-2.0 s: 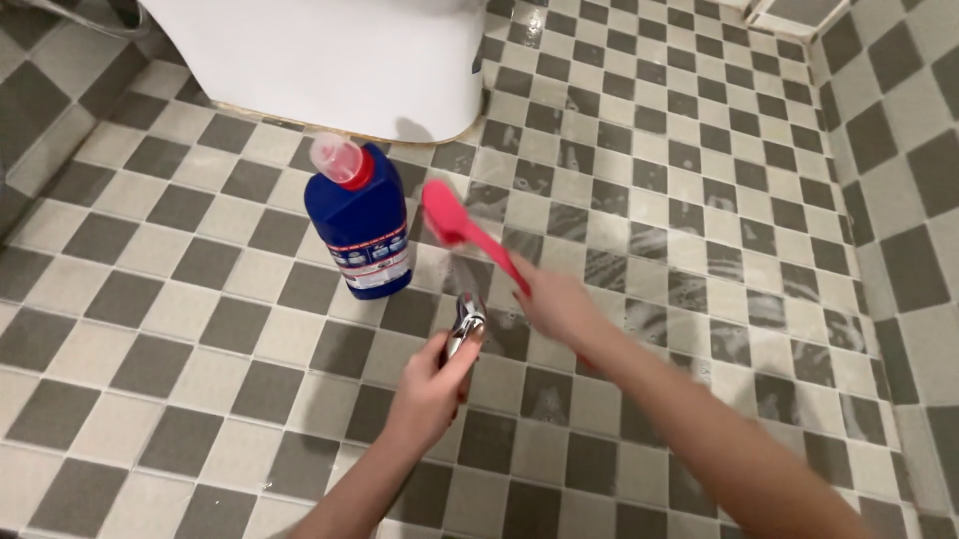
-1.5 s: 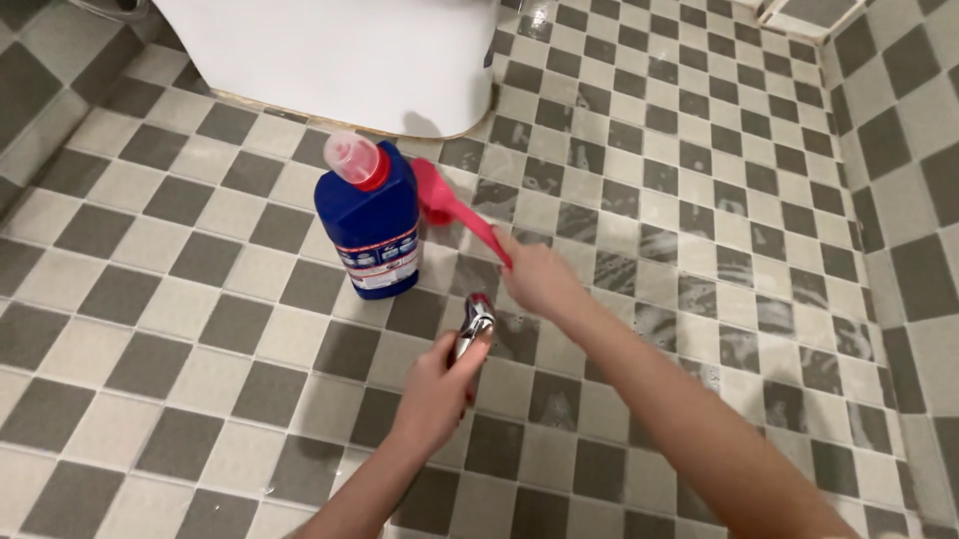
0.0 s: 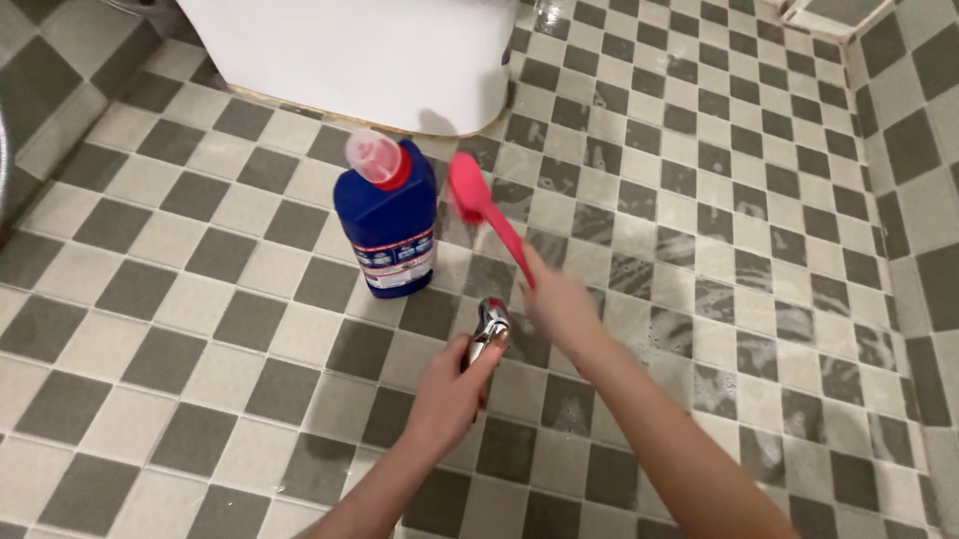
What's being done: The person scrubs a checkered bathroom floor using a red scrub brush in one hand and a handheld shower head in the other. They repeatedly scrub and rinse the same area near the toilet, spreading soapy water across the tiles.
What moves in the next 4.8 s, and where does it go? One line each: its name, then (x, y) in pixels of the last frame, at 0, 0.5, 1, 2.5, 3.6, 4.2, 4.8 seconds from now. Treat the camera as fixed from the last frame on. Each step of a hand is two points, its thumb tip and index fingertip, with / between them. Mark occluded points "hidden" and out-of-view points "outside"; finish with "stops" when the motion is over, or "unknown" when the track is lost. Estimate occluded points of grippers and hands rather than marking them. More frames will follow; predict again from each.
red long-handled scrub brush: (499, 223) (492, 194) (511, 194) (558, 229) (624, 251) (656, 233) (670, 234)
chrome handheld shower sprayer: (490, 323) (491, 321) (488, 315) (499, 317) (512, 321) (507, 321) (505, 326)
left hand: (500, 343)/(483, 372) (502, 337)/(486, 367) (501, 332)/(488, 360) (515, 332)/(498, 365) stops
right hand: (522, 283)/(523, 240) (515, 249)/(513, 210) (527, 250)/(529, 215) (570, 306)/(571, 257) (636, 319)/(644, 278) (653, 294)/(663, 260) (676, 291)/(685, 257)

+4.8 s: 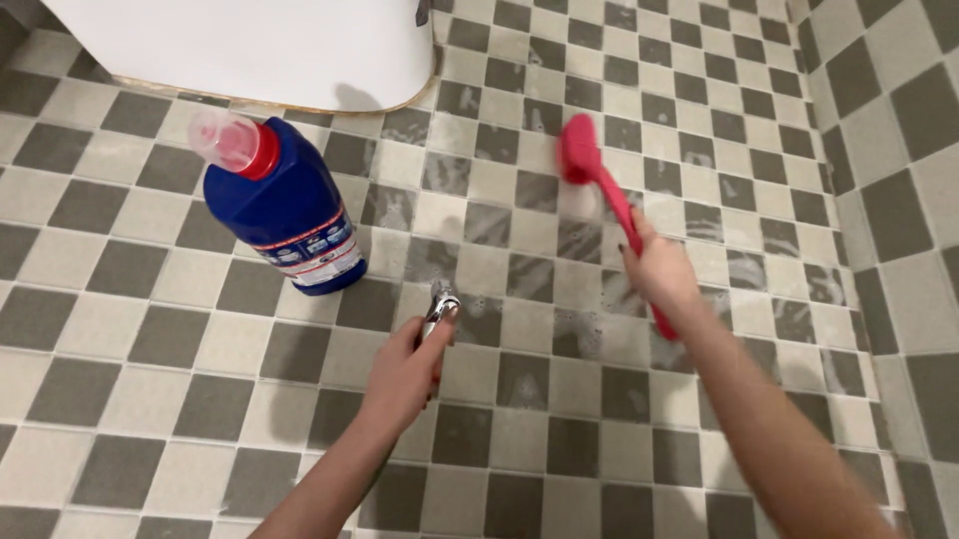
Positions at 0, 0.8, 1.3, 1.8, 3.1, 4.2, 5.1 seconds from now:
red long-handled scrub brush: (613, 193) (582, 225) (649, 215) (655, 226) (602, 204) (590, 169) (479, 204)
chrome handheld shower sprayer: (442, 310) (464, 301) (474, 306) (470, 310) (473, 306) (469, 310) (476, 313)
left hand: (455, 319)/(448, 351) (474, 313)/(462, 344) (485, 323)/(470, 352) (486, 329)/(472, 358) (488, 324)/(469, 355) (482, 326)/(469, 357) (489, 332)/(476, 357)
right hand: (624, 251)/(631, 216) (616, 298)/(617, 255) (649, 278)/(656, 238) (654, 292)/(664, 259) (599, 272)/(606, 234) (591, 227)/(598, 188) (527, 267)/(509, 226)

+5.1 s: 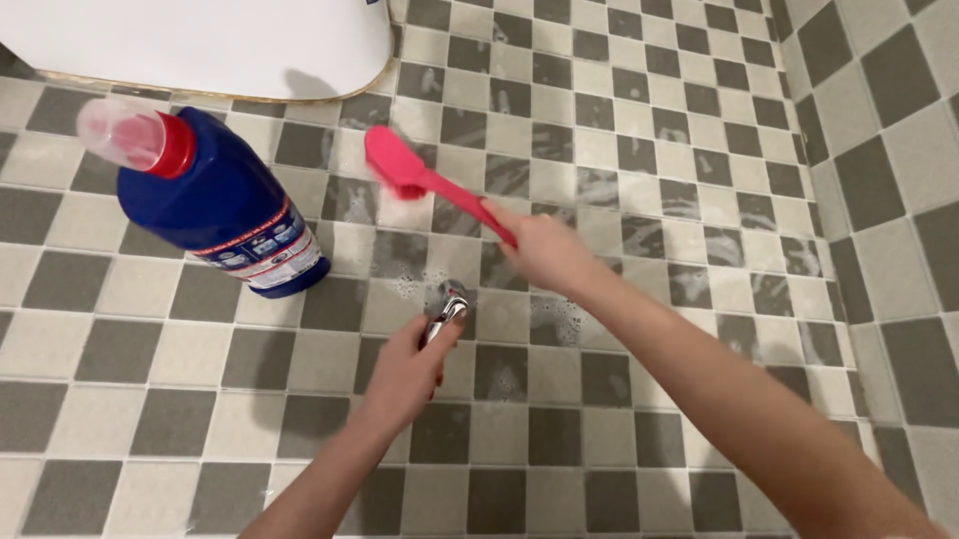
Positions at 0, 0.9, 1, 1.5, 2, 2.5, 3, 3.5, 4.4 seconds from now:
red long-handled scrub brush: (450, 192) (571, 150) (541, 178) (618, 184) (606, 231) (577, 335) (586, 333) (720, 289) (720, 295)
chrome handheld shower sprayer: (451, 305) (437, 306) (439, 304) (442, 307) (446, 309) (468, 319) (507, 317) (635, 328) (614, 328)
left hand: (464, 325)/(454, 351) (447, 325)/(438, 354) (453, 323)/(443, 352) (456, 324)/(444, 357) (463, 328)/(449, 358) (489, 338)/(473, 365) (526, 340)/(486, 370) (656, 362)/(597, 369) (638, 356)/(581, 370)
right hand: (502, 255)/(483, 213) (576, 215)/(579, 174) (557, 253)/(552, 208) (622, 248)/(629, 205) (626, 313)/(616, 263) (666, 412)/(625, 360) (649, 423)/(646, 401) (742, 371)/(735, 341) (748, 380)/(738, 327)

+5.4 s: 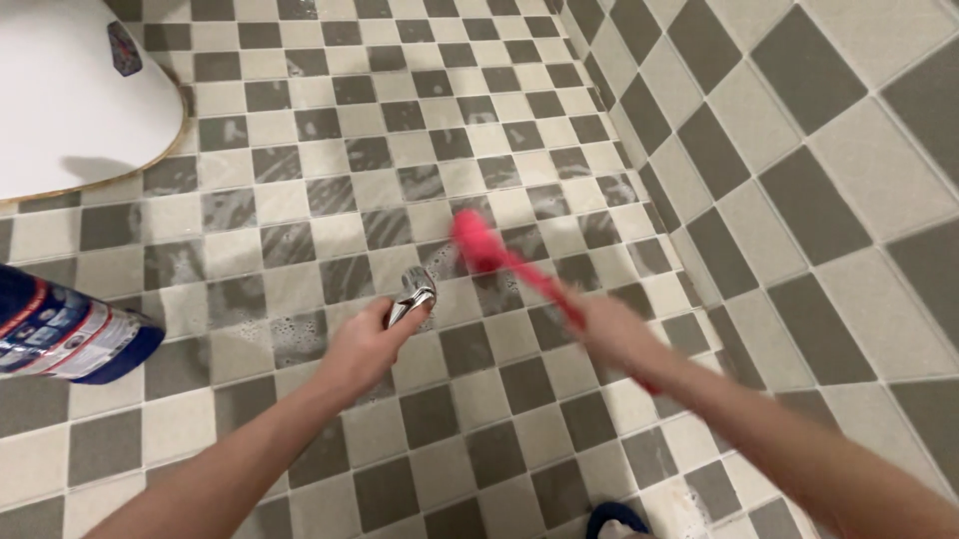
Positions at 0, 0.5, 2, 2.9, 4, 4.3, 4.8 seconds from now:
red long-handled scrub brush: (527, 274) (588, 224) (541, 261) (646, 232) (661, 222) (606, 243) (622, 234)
chrome handheld shower sprayer: (415, 295) (419, 296) (440, 294) (470, 290) (479, 280) (477, 270) (470, 260)
left hand: (432, 309)/(404, 340) (440, 316)/(406, 346) (458, 311)/(423, 338) (489, 314)/(456, 332) (500, 301)/(465, 323) (494, 293)/(458, 316) (488, 275)/(454, 302)
right hand: (551, 346)/(552, 321) (595, 281)/(604, 272) (581, 330)/(570, 294) (650, 288)/(653, 252) (656, 270)/(669, 266) (627, 302)/(619, 268) (635, 288)/(635, 263)

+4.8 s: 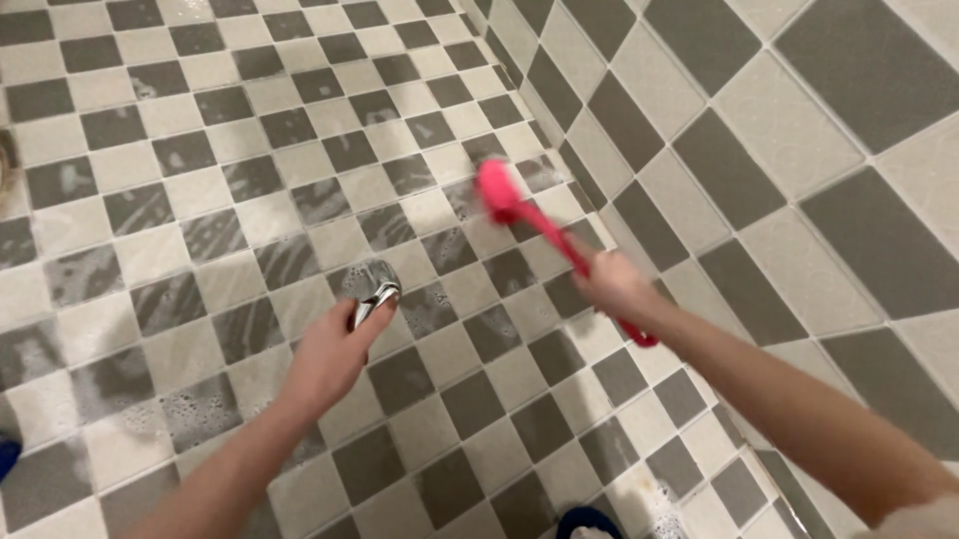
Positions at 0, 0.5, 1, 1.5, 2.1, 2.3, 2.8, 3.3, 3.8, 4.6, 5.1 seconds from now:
red long-handled scrub brush: (547, 228) (544, 214) (573, 200) (501, 218) (442, 254) (482, 216) (463, 205) (409, 245) (371, 295) (380, 206) (336, 237)
chrome handheld shower sprayer: (381, 290) (371, 284) (371, 284) (353, 281) (326, 307) (306, 328) (297, 342) (293, 358) (295, 359) (254, 359) (237, 361)
left hand: (402, 306)/(371, 340) (397, 305)/(368, 338) (394, 306)/(364, 339) (372, 303)/(346, 335) (347, 329)/(318, 364) (335, 347)/(306, 388) (325, 373)/(308, 402) (315, 376)/(295, 417) (318, 377)/(296, 415) (287, 376)/(278, 409) (259, 375)/(256, 406)
right hand: (568, 284)/(566, 255) (557, 275)/(554, 239) (582, 251)/(581, 224) (524, 279)/(522, 243) (494, 313)/(491, 292) (505, 283)/(497, 240) (471, 304)/(476, 290) (456, 297)/(468, 300) (443, 352)/(413, 305) (404, 269)/(432, 264) (380, 285)/(398, 287)

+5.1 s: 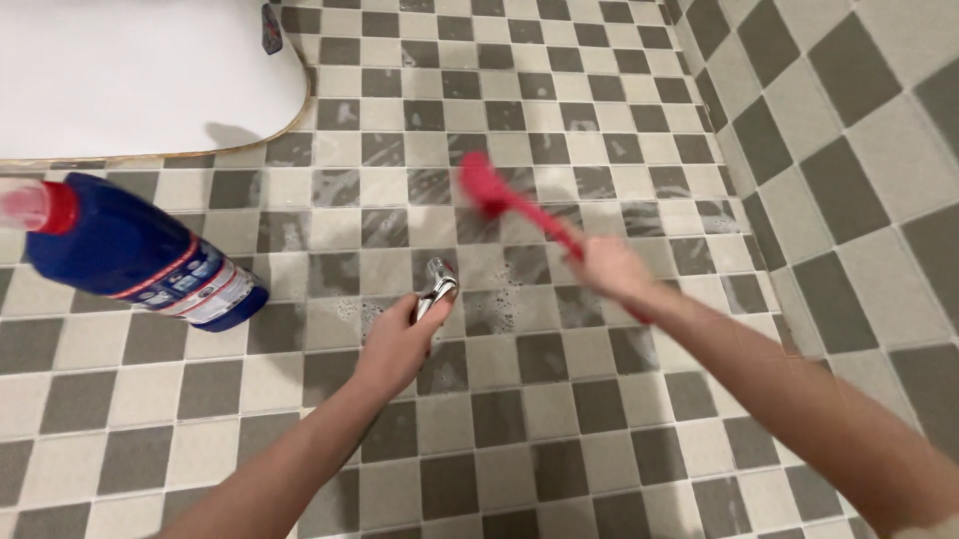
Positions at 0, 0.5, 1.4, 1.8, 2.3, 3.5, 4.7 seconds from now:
red long-handled scrub brush: (535, 216) (505, 228) (607, 243) (661, 246) (663, 279) (723, 281) (699, 252)
chrome handheld shower sprayer: (439, 287) (439, 290) (458, 297) (492, 301) (542, 298) (602, 303) (593, 298)
left hand: (456, 304)/(436, 329) (455, 308)/(432, 336) (474, 313)/(442, 340) (512, 324)/(475, 349) (565, 322)/(521, 345) (622, 332)/(574, 344) (612, 322)/(569, 337)
right hand: (560, 268)/(569, 275) (547, 294)/(535, 262) (623, 307)/(623, 285) (677, 311)/(676, 270) (694, 352)/(695, 349) (741, 344)/(741, 325) (709, 318)/(713, 290)

